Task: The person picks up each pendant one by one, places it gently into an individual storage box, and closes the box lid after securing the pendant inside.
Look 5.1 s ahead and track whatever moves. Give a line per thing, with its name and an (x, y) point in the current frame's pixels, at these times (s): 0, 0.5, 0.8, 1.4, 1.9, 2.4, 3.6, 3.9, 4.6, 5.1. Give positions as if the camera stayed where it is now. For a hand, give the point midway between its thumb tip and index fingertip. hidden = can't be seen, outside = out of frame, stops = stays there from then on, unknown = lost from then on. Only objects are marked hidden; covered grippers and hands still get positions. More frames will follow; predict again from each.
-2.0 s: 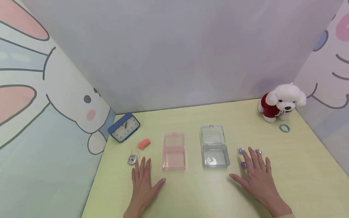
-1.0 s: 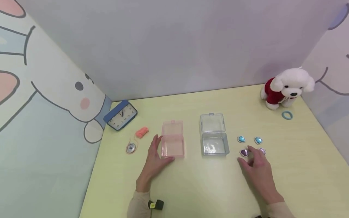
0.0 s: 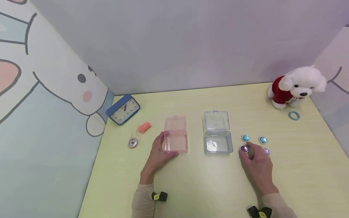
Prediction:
purple heart pendant: (244, 149) (241, 135) (232, 131) (206, 128) (184, 131) (172, 136) (171, 140) (171, 139) (171, 140) (171, 143)
right hand: (247, 149) (244, 135) (234, 131) (206, 129) (183, 131) (170, 136) (167, 139) (167, 139) (166, 139) (188, 135)

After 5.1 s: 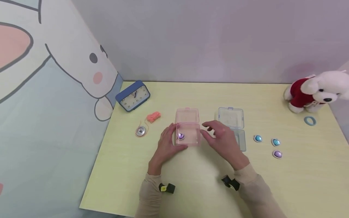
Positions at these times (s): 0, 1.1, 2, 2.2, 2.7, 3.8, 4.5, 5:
purple heart pendant: (278, 154) (278, 154) (278, 154) (279, 154) (274, 152) (257, 144) (257, 136) (253, 131)
right hand: (203, 130) (274, 140) (284, 156) (282, 156) (277, 154) (260, 146) (260, 137) (257, 131)

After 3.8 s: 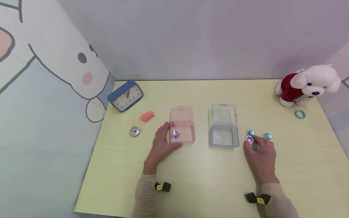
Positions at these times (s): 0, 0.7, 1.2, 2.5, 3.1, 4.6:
purple heart pendant: (250, 140) (249, 132) (245, 127) (216, 123) (194, 128) (184, 131)
right hand: (253, 141) (252, 133) (250, 127) (217, 124) (194, 129) (184, 132)

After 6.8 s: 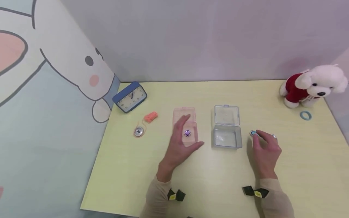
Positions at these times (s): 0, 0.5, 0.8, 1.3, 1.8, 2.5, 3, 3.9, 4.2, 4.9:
blue heart pendant: (253, 133) (253, 133) (253, 133) (253, 133) (254, 133) (253, 134) (252, 134) (249, 130) (242, 129) (224, 131)
left hand: (197, 131) (227, 137) (224, 137) stops
right hand: (259, 133) (261, 134) (260, 134) (259, 134) (257, 133) (256, 133) (255, 133) (252, 129) (245, 129) (226, 131)

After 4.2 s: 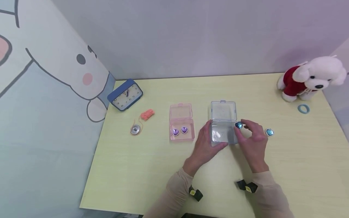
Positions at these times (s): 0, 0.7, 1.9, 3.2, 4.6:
blue heart pendant: (239, 125) (220, 127) (216, 130) (219, 135) (219, 135)
right hand: (241, 125) (222, 128) (218, 130) (229, 128) (275, 128)

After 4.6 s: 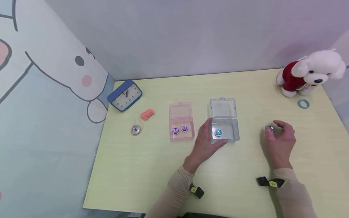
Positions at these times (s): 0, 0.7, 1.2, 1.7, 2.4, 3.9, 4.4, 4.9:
blue heart pendant: (270, 128) (270, 128) (269, 128) (261, 125) (249, 121) (233, 125) (229, 127) (228, 127)
right hand: (275, 124) (276, 128) (276, 127) (267, 124) (254, 120) (236, 126) (232, 129) (231, 129)

